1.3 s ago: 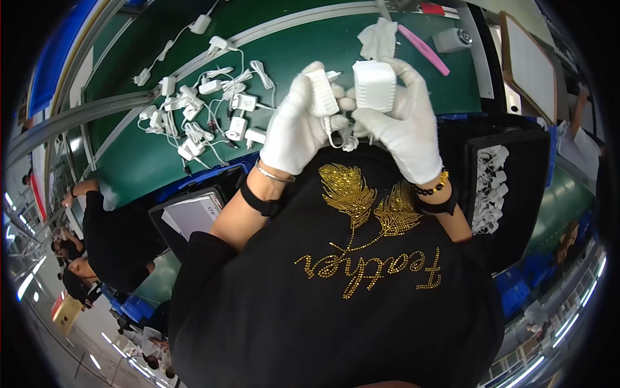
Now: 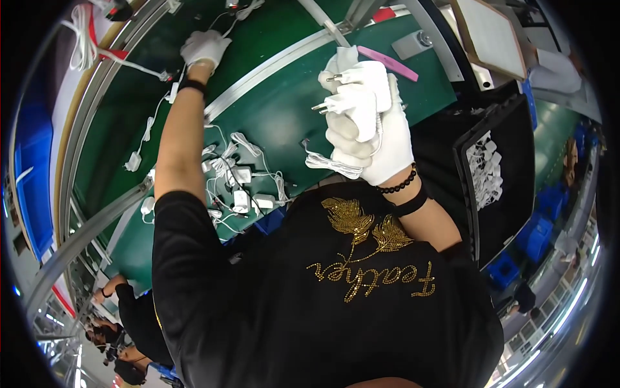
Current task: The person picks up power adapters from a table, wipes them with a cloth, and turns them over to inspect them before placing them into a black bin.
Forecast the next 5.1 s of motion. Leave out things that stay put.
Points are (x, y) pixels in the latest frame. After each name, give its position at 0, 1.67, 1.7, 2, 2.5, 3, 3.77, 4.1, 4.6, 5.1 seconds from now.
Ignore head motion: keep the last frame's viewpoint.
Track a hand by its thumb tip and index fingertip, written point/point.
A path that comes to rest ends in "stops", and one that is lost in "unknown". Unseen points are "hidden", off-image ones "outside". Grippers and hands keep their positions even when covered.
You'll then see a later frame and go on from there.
white power adapter: (355, 109) (542, 178) (529, 163) hidden hidden hidden hidden hidden hidden hidden
white power adapter: (370, 83) (555, 183) (542, 165) hidden hidden hidden hidden hidden hidden hidden
white power adapter: hidden (284, 113) (280, 119) (288, 145) (289, 189) (270, 179) (324, 170) (334, 177) (337, 174) (344, 153)
white power adapter: hidden hidden hidden (302, 116) (302, 116) (299, 73) (364, 149) (372, 162) (379, 164) (357, 149)
left hand: (226, 42)/(214, 38) (300, 124)/(292, 111) (299, 127)/(291, 113) (311, 151)/(296, 134) (310, 193)/(294, 168) (285, 188)/(264, 152) (356, 199)/(305, 136) (359, 200)/(320, 149) (359, 192)/(326, 150) (345, 158)/(332, 121)
right hand: (390, 72)/(328, 80) (553, 184)/(549, 170) (541, 165)/(538, 156) (487, 125)/(487, 129) (377, 109)/(364, 94) (290, 99)/(283, 70) (360, 177)/(352, 114) (366, 191)/(360, 132) (367, 191)/(369, 140) (345, 179)/(348, 109)

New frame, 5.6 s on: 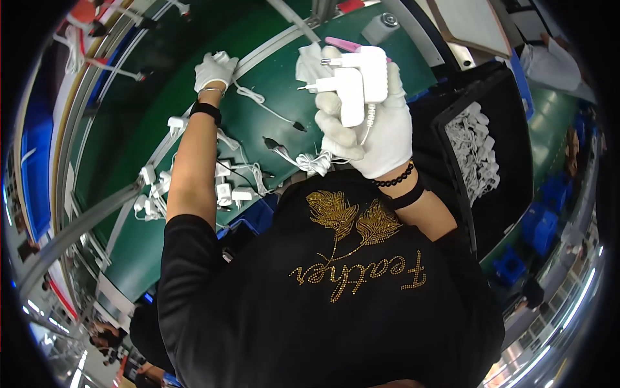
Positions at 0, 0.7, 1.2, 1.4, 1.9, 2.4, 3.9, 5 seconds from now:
white power adapter: (347, 95) (558, 212) (480, 189) hidden hidden hidden hidden hidden
white power adapter: (369, 72) (570, 221) (488, 188) hidden hidden hidden hidden hidden
white power adapter: (220, 57) (257, 105) (326, 120) (316, 135) (316, 163) (257, 231) (275, 163) (277, 169)
white power adapter: (243, 195) (243, 195) (243, 195) (243, 195) (243, 195) (239, 192) (309, 148) (300, 152)
left hand: (233, 59)/(208, 54) (258, 91)/(291, 88) (350, 123)/(349, 112) (341, 143)/(339, 126) (324, 166)/(316, 145) (264, 226)/(266, 219) (297, 178)/(251, 143) (316, 168)/(263, 139)
right hand: (400, 62)/(329, 51) (573, 226)/(561, 167) (480, 194)/(483, 179) (450, 206)/(447, 201) (459, 173)/(456, 163) (252, 199)/(242, 185) (317, 175)/(299, 113) (318, 171)/(297, 109)

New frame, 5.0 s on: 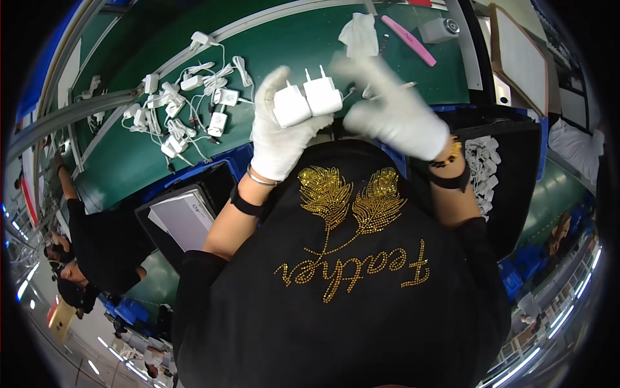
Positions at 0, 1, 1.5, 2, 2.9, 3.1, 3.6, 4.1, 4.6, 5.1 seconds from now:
white power adapter: (291, 106) (306, 99) (333, 82) (369, 83) (456, 152) (437, 151) (410, 156) (569, 262) hidden hidden
white power adapter: (323, 96) (337, 88) (325, 74) (393, 56) (483, 115) (468, 124) (461, 148) (564, 247) hidden hidden
white power adapter: (226, 97) (226, 97) (226, 97) (218, 87) (285, 61) (401, 37) (457, 98) (425, 108) (413, 113) (382, 114)
left hand: (331, 121)/(289, 71) (336, 117)/(276, 54) (322, 86)/(305, 54) (244, 87)/(220, 79) (282, 50)/(278, 20) (384, 63)/outside (448, 107)/(453, 86) (411, 73)/(421, 73) (369, 57)/(413, 83) (331, 71)/(382, 75)
right hand: (335, 120)/(337, 56) (332, 97)/(326, 58) (335, 97)/(336, 45) (424, 51)/(342, 49) (460, 128)/(433, 152) (439, 123)/(418, 141) (429, 119)/(411, 133) (570, 269)/(579, 231) (441, 173)/(437, 156) (446, 152)/(445, 141)

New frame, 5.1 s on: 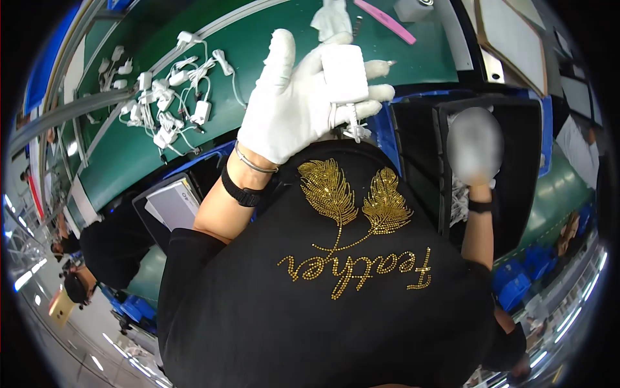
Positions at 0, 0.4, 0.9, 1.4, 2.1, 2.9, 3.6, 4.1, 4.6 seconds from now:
white power adapter: (345, 74) (229, 97) (141, 122) (150, 84) (191, 68) (207, 68) (197, 90) (200, 94) (212, 82)
white power adapter: (184, 38) (184, 38) (194, 31) outside (240, 52) (264, 55) (250, 62) (230, 68) (240, 64)
small toothbrush: (365, 37) (365, 37) (365, 37) (365, 37) (365, 37) (365, 37) (365, 37) (361, 48) (357, 57)
left hand: (281, 36)/(351, 40) (267, 96)/(260, 64) (169, 115)/(164, 92) (187, 83)/(179, 57) (223, 59)/(205, 42) (273, 83)/(216, 36) (275, 85)/(209, 46) (258, 87)/(186, 71) (258, 81)/(210, 60)
right hand: (449, 139)/(448, 126) (316, 48)/(306, 24) (194, 33)/(193, 30) (231, 6)/outside (239, 85)/(243, 35) (273, 94)/(260, 40) (259, 40)/(264, 18) (334, 41)/(325, 29) (361, 50)/(360, 50)

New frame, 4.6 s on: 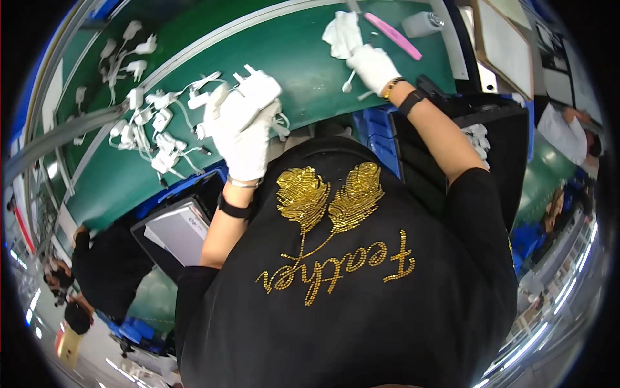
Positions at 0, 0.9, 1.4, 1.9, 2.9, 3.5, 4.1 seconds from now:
white power adapter: (237, 109) (239, 113) (258, 104) (266, 107) (256, 113) (254, 110) (234, 93)
white power adapter: (260, 88) (259, 82) (277, 78) (287, 80) (278, 86) (271, 78) (317, 55)
small toothbrush: (354, 72) (357, 30) (323, 73) (319, 98) (354, 48) (371, 53) (371, 53)
left hand: (277, 105)/(229, 83) (279, 105)/(225, 86) (298, 103)/(234, 75) (301, 104)/(249, 76) (295, 111)/(244, 81) (291, 108)/(239, 83) (264, 89)/(239, 70)
right hand: (358, 65)/(357, 65) (359, 40)/(352, 34) (312, 92)/(316, 82) (309, 103)/(311, 97) (348, 51)/(352, 49) (259, 87)/(261, 44) (307, 58)/(309, 34)

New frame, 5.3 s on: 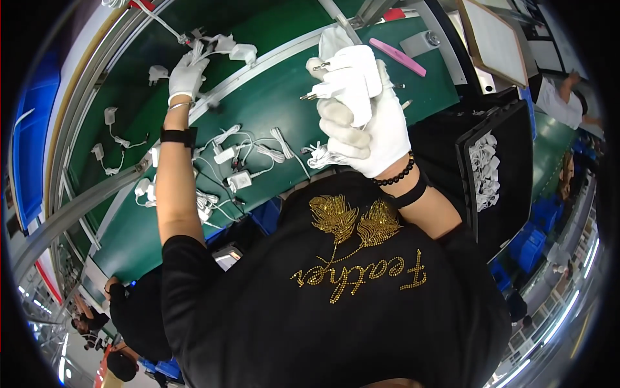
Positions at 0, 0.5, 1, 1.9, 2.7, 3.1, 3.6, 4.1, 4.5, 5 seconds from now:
white power adapter: (349, 97) (444, 111) hidden hidden hidden hidden hidden hidden hidden hidden
white power adapter: (358, 68) (471, 87) hidden hidden hidden hidden hidden hidden hidden hidden
white power adapter: (243, 53) (194, 100) (260, 53) (288, 73) (324, 71) (357, 76) (356, 116) (362, 134) (362, 140) (351, 130)
white power adapter: (224, 44) (234, 48) (245, 54) (265, 74) (252, 77) (290, 95) (322, 134) (328, 144) (329, 152) (328, 143)
white power adapter: (197, 48) (212, 65) (228, 83) (245, 96) (240, 95) stops
white power adapter: hidden hidden (199, 82) (220, 91) (220, 106) stops
left hand: (206, 58)/(200, 59) (267, 117)/(257, 103) (262, 111)/(254, 89) (252, 105)/(231, 99) (291, 71)/(266, 63) (304, 110)/(285, 78) (344, 154)/(308, 110) (354, 166)/(314, 111) (368, 171)/(317, 106) (363, 151)/(302, 101)
right hand: (376, 56)/(314, 68) (478, 89)/(447, 92) (571, 200)/(579, 181) (478, 112)/(474, 96) (313, 77)/(309, 68) (358, 87)/(344, 62) (352, 145)/(354, 83) (361, 156)/(358, 111) (364, 161)/(356, 121) (354, 123)/(343, 81)

